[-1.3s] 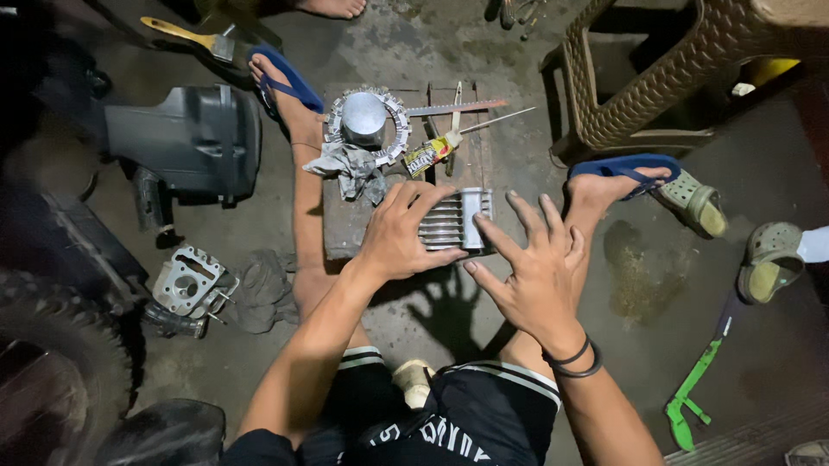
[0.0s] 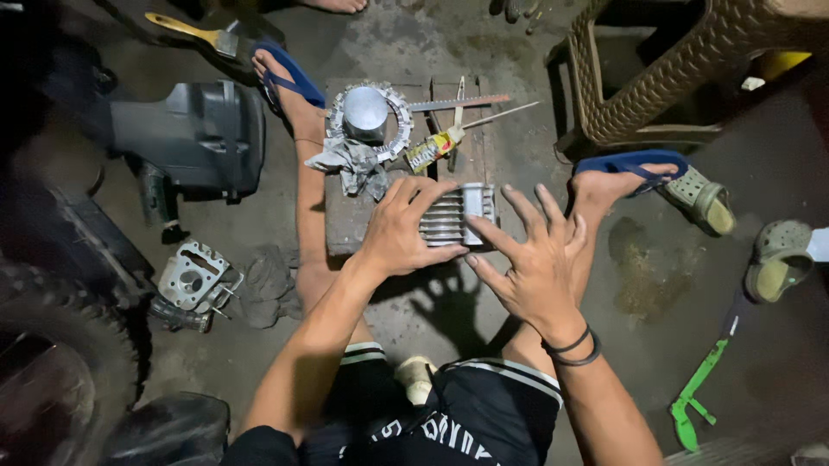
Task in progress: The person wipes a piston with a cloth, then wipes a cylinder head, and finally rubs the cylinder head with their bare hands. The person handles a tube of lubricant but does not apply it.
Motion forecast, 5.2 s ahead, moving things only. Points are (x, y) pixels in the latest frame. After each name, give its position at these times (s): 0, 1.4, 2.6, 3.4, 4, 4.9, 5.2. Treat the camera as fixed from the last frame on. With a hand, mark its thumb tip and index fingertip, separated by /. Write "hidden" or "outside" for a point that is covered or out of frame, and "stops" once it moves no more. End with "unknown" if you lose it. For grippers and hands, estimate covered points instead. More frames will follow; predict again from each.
right hand: (470, 258)/(471, 224) (478, 261)/(472, 238) (460, 247)/(482, 191) (455, 245)/(471, 196) (455, 247)/(470, 195) (447, 250)/(470, 202) (452, 253)/(472, 200)

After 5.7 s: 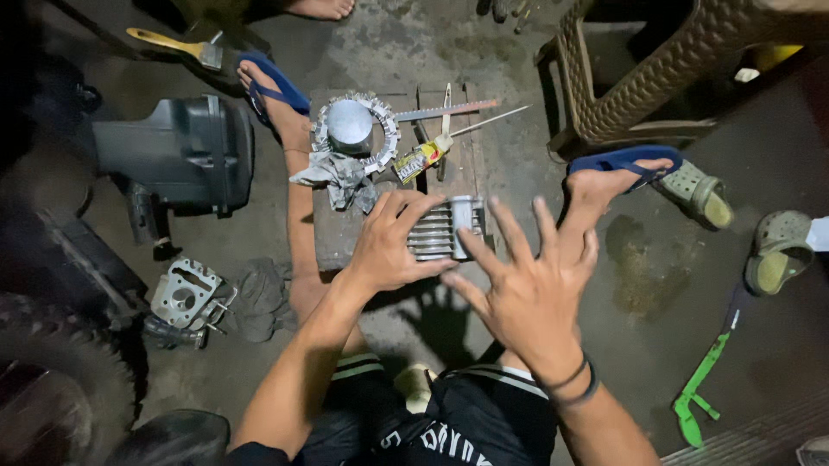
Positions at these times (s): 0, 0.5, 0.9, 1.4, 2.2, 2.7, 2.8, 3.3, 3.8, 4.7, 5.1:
right hand: (441, 276)/(463, 226) (435, 264)/(460, 212) (433, 265)/(457, 216) (438, 285)/(459, 234) (437, 288)/(445, 237) (457, 282)/(458, 246) (455, 286)/(454, 257) (464, 290)/(461, 255) (467, 291)/(466, 254) (458, 287)/(462, 241) (448, 261)/(460, 214)

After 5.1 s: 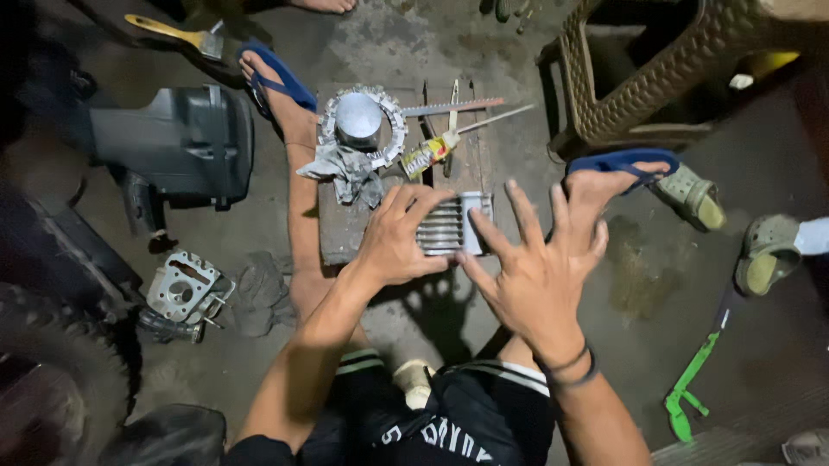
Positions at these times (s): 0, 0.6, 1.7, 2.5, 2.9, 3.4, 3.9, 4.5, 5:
right hand: (459, 256)/(473, 208) (453, 249)/(467, 198) (498, 224)/(479, 192) (497, 228)/(478, 198) (494, 220)/(474, 196) (480, 244)/(495, 196) (445, 252)/(480, 195) (439, 252)/(468, 197) (459, 251)/(482, 203)

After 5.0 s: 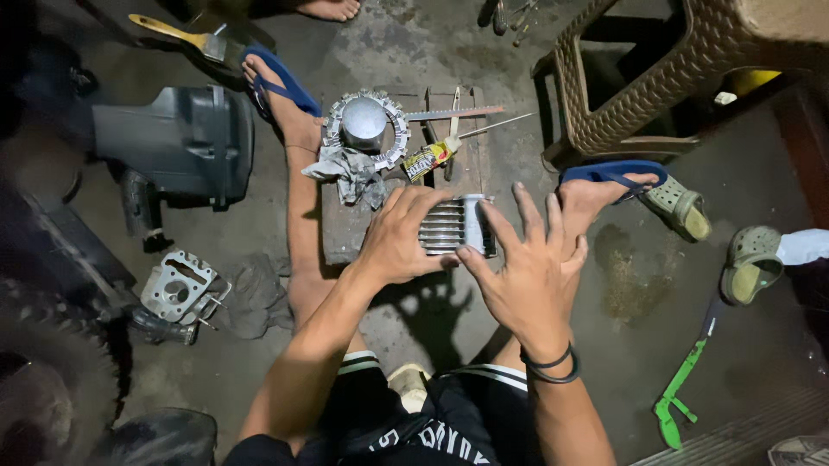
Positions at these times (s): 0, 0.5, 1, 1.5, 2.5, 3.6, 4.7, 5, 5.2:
finned metal cylinder head: (448, 227) (449, 224) (449, 227) (450, 228) (450, 225) (451, 224) (479, 223) stops
left hand: (464, 259)/(450, 195) (462, 257)/(449, 196) (462, 255)/(449, 196) (461, 256)/(449, 197) (465, 256)/(452, 193) (465, 257)/(448, 197) (496, 253)/(471, 197) stops
right hand: (461, 249)/(483, 204) (455, 252)/(474, 206) (454, 250)/(470, 206) (460, 258)/(473, 207) (457, 277)/(477, 216) (452, 282)/(475, 232) (485, 278)/(507, 234) (485, 261)/(510, 215) (484, 271)/(509, 225)

